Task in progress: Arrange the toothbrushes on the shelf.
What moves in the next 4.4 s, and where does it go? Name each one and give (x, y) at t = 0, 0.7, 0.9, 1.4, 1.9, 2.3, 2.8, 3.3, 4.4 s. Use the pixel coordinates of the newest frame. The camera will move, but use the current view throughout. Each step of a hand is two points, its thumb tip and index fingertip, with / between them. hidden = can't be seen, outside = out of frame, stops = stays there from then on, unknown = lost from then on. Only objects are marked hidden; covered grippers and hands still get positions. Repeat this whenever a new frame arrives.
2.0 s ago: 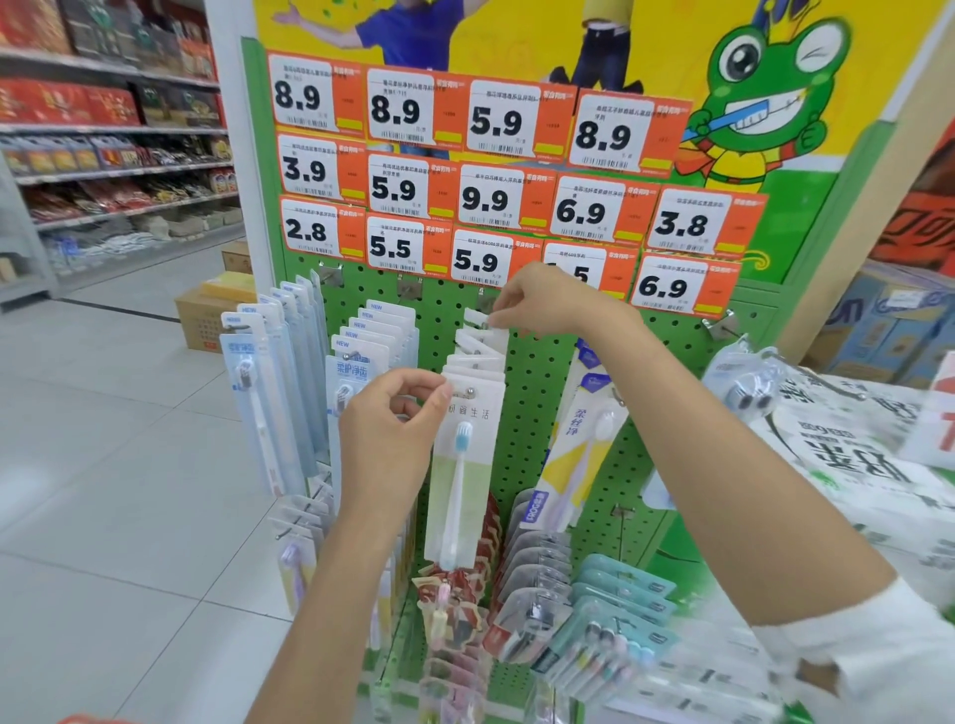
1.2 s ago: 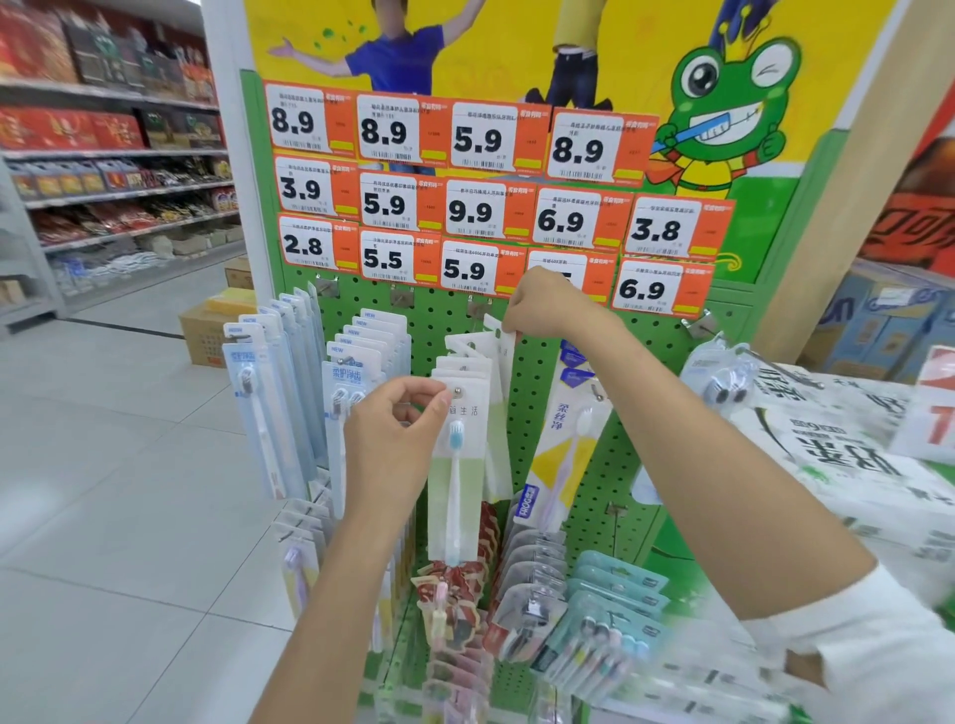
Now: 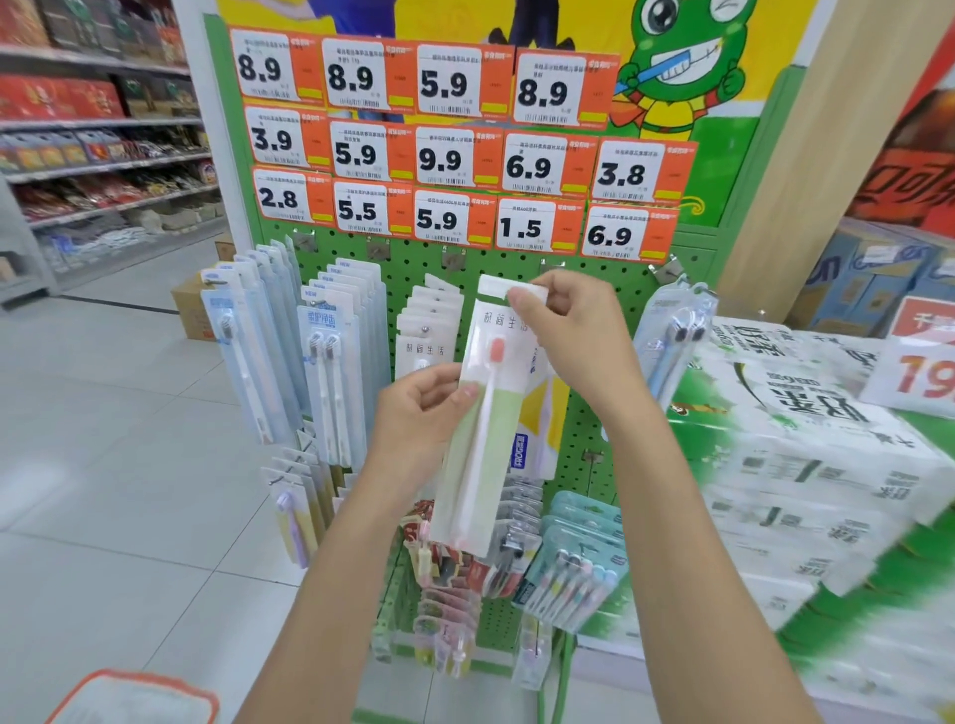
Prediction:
pink toothbrush in white-green pack: (483, 418) (477, 430) (474, 430) (449, 417) (436, 421) (440, 427) (463, 435) (478, 401) (471, 323)
left hand: (474, 386)/(472, 370) (462, 395)/(456, 378) (456, 395)/(448, 381) (444, 385)/(464, 398) (420, 388)/(446, 394) (424, 396)/(447, 394) (436, 398)/(471, 392) (501, 389)/(477, 362) (424, 331)/(425, 327)
right hand: (509, 291)/(514, 316) (487, 429)/(482, 441) (482, 441)/(477, 457) (456, 441)/(456, 397) (457, 495)/(442, 481) (466, 480)/(457, 476) (473, 400)/(477, 339) (514, 320)/(504, 350) (496, 274)/(503, 281)

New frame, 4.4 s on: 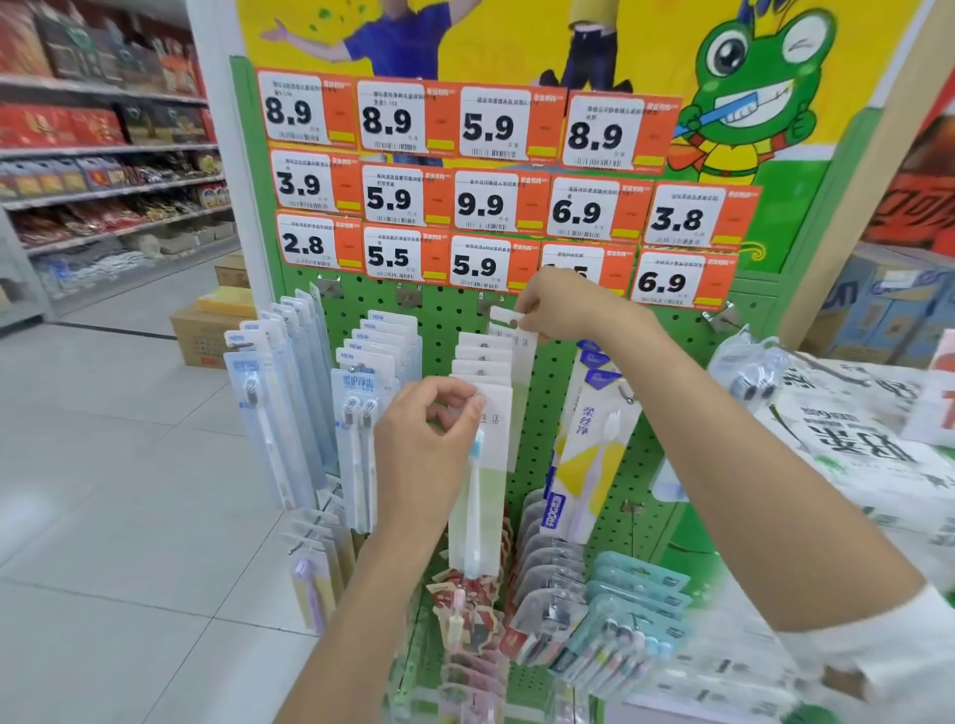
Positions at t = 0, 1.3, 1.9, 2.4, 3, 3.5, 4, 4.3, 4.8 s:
pink toothbrush in white-green pack: (519, 381) (517, 402) (493, 336) hidden hidden hidden hidden hidden hidden
purple toothbrush in yellow-white pack: (588, 455) (588, 455) (588, 455) (588, 455) (579, 474) (563, 555) (542, 574) (528, 575) (526, 600)
left hand: (477, 398)/(478, 396) (476, 403)/(480, 400) (477, 400)/(481, 400) (565, 401)/(566, 393) (568, 398)/(580, 401) (562, 486)/(568, 478) (534, 507)/(519, 485) (525, 509)/(550, 526) (515, 530)/(545, 530)
right hand: (543, 326)/(554, 335) (508, 327)/(497, 330) (518, 315)/(498, 311) (669, 344)/(641, 333) (680, 433)/(663, 416) (608, 494)/(594, 504) (568, 558)/(548, 560) (573, 541)/(538, 534) (563, 539)/(555, 501)

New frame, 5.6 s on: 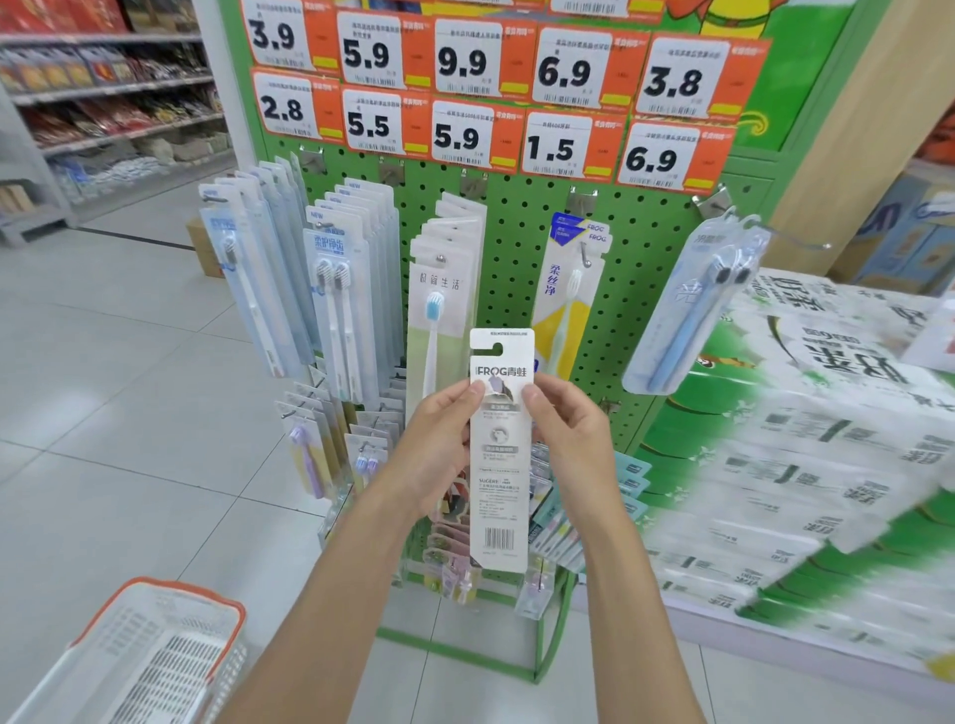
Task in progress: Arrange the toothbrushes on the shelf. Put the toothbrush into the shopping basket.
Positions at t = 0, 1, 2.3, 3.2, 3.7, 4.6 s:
purple toothbrush in yellow-white pack: (500, 448) (248, 568) outside outside outside outside
left hand: (484, 388)/(513, 387) (176, 508)/(231, 497) outside outside (332, 496)/(295, 500) (511, 390)/(500, 400)
right hand: (524, 393)/(516, 379) (198, 574)/(242, 481) (162, 700)/(159, 704) (116, 569)/(90, 556) (423, 501)/(396, 489) (581, 290)/(569, 283)

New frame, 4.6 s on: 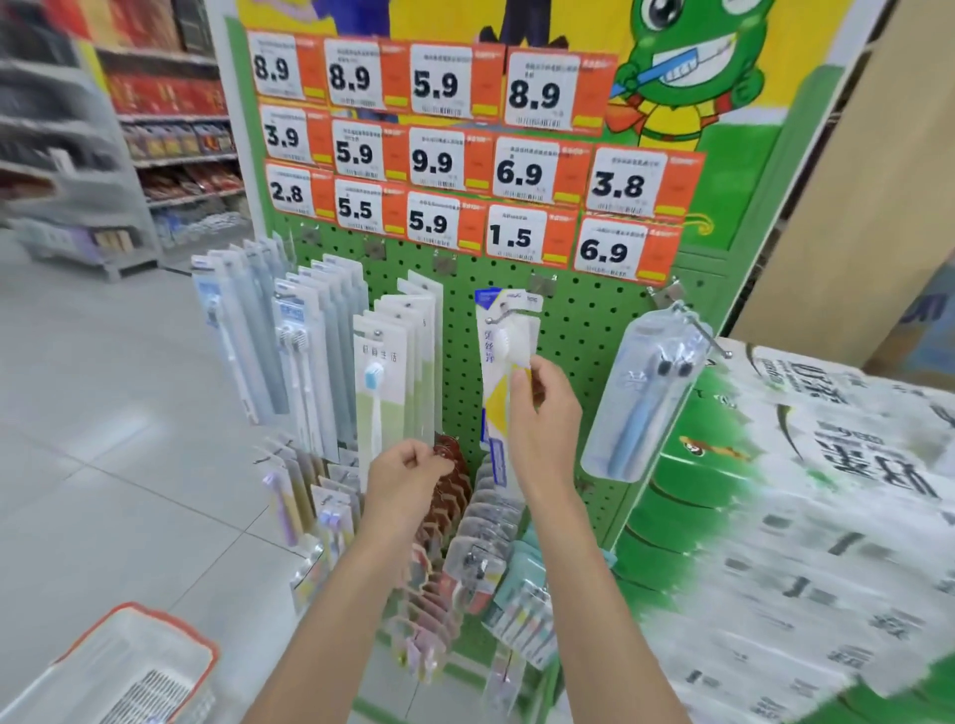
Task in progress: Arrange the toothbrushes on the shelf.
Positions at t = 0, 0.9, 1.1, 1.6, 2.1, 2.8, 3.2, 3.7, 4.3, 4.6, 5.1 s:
green toothbrush in yellow-white pack: (507, 388) (464, 503) (469, 504) (472, 497) (427, 504) (456, 486) (485, 471) (509, 430) (526, 406) stops
purple toothbrush in yellow-white pack: hidden (535, 397) (535, 397) (535, 397) (535, 397) (535, 397) (535, 397) (535, 397) (535, 397) (555, 376) (518, 362)
left hand: (448, 464)/(428, 474) (455, 456)/(467, 457) (459, 453)/(471, 456) (469, 460)/(483, 480) (410, 465)/(432, 466) (472, 495)/(443, 426) (442, 426)/(448, 417) (474, 395)/(482, 381) (464, 341)/(486, 323) (506, 301)/(515, 290) (481, 300)/(492, 295)
right hand: (521, 371)/(514, 364) (484, 474)/(470, 480) (486, 488)/(473, 487) (472, 501)/(465, 473) (457, 583)/(444, 555) (453, 447)/(438, 423) (488, 402)/(471, 413) (522, 380)/(503, 385) (564, 358)/(556, 341) (564, 354)/(557, 336) (552, 368)/(547, 344)

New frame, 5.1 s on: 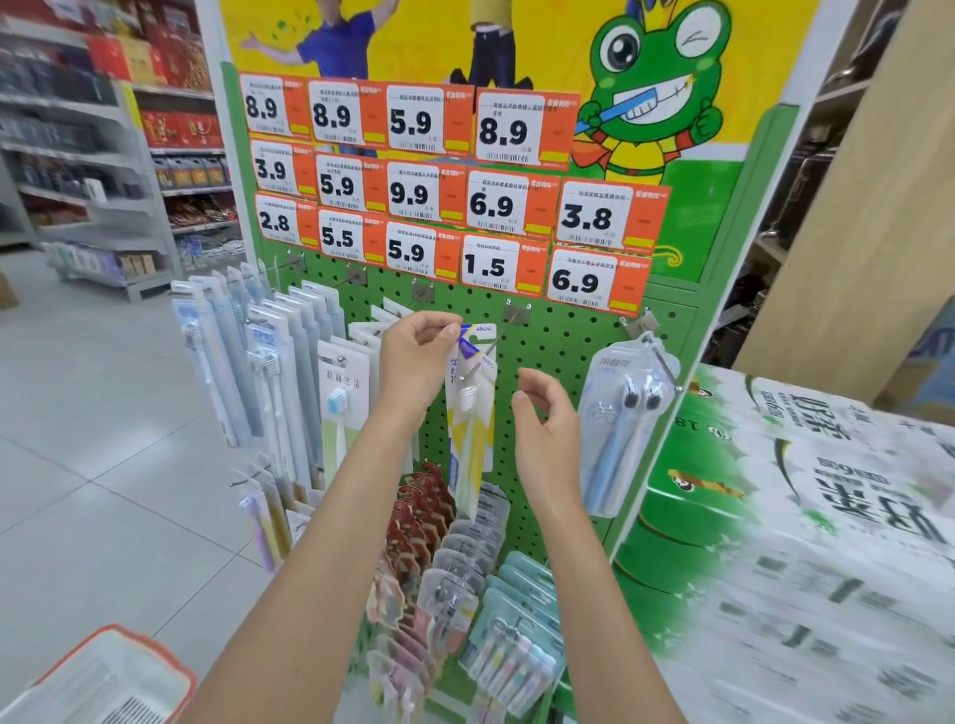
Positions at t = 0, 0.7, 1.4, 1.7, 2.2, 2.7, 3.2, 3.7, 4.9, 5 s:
purple toothbrush in yellow-white pack: (460, 391) (405, 518) (425, 566) (422, 561) (404, 547) (386, 528) (382, 503) (407, 523) (397, 406) (407, 402)
left hand: (450, 327)/(462, 321) (397, 428)/(407, 423) (415, 462)/(420, 444) (395, 449)/(399, 433) (376, 455)/(375, 448) (383, 441)/(358, 406) (364, 444)/(384, 417) (396, 453)/(423, 423) (409, 320)/(428, 314) (419, 318)/(435, 312)
right hand: (520, 396)/(516, 372) (492, 457)/(507, 423) (462, 470)/(443, 475) (441, 521)/(424, 509) (414, 563)/(409, 523) (394, 563)/(394, 479) (393, 571)/(382, 559) (422, 487)/(459, 401) (502, 444)/(485, 427) (504, 443)/(490, 425)

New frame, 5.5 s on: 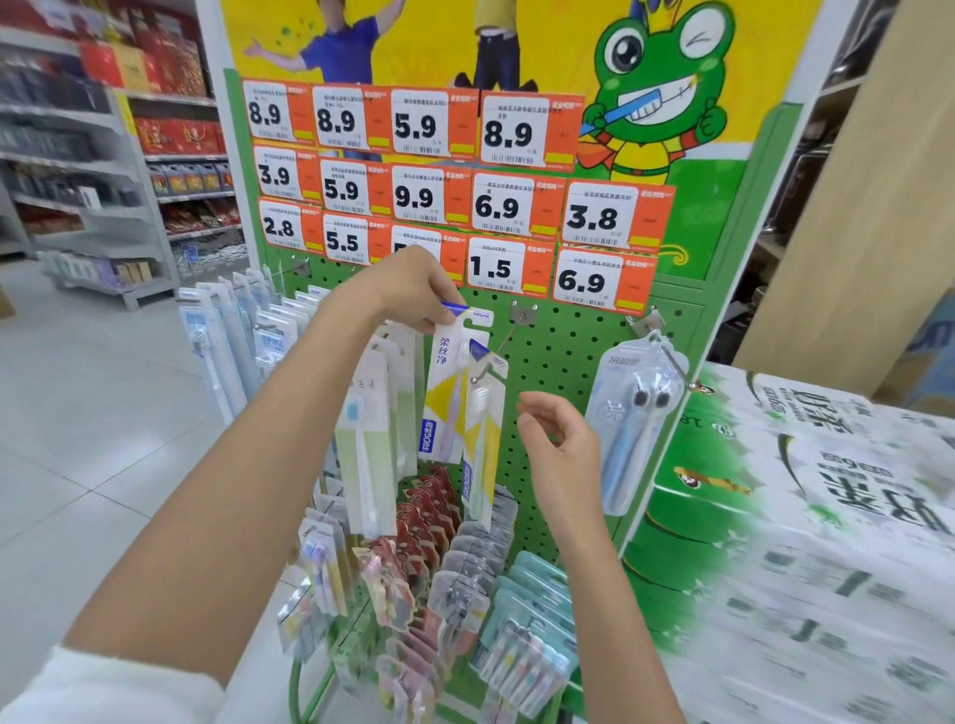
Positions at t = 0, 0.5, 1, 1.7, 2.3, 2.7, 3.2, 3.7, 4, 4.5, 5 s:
purple toothbrush in yellow-white pack: (449, 385) (492, 343) (504, 348) stops
pale blue twin toothbrush pack: (634, 425) (634, 425) (634, 425) (622, 429) (633, 451) (631, 460) (619, 513) (577, 557) (583, 558) (612, 547) (575, 535)
left hand: (448, 321)/(461, 318) (472, 338)/(488, 338) (462, 287)/(467, 287) (608, 362)/(610, 357) (620, 381)/(641, 382) (618, 388)/(637, 388) (612, 420)/(631, 421) (583, 456)/(601, 459) (572, 447)/(591, 452) (591, 439)/(567, 423) (552, 448)/(575, 436)
right hand: (525, 417)/(516, 396) (532, 422)/(521, 399) (542, 423)/(531, 399) (638, 465)/(627, 437) (694, 500)/(677, 473) (686, 515)/(671, 494) (691, 521)/(668, 505) (614, 499)/(616, 490) (594, 537)/(594, 514) (604, 542)/(608, 524) (589, 550)/(611, 502)

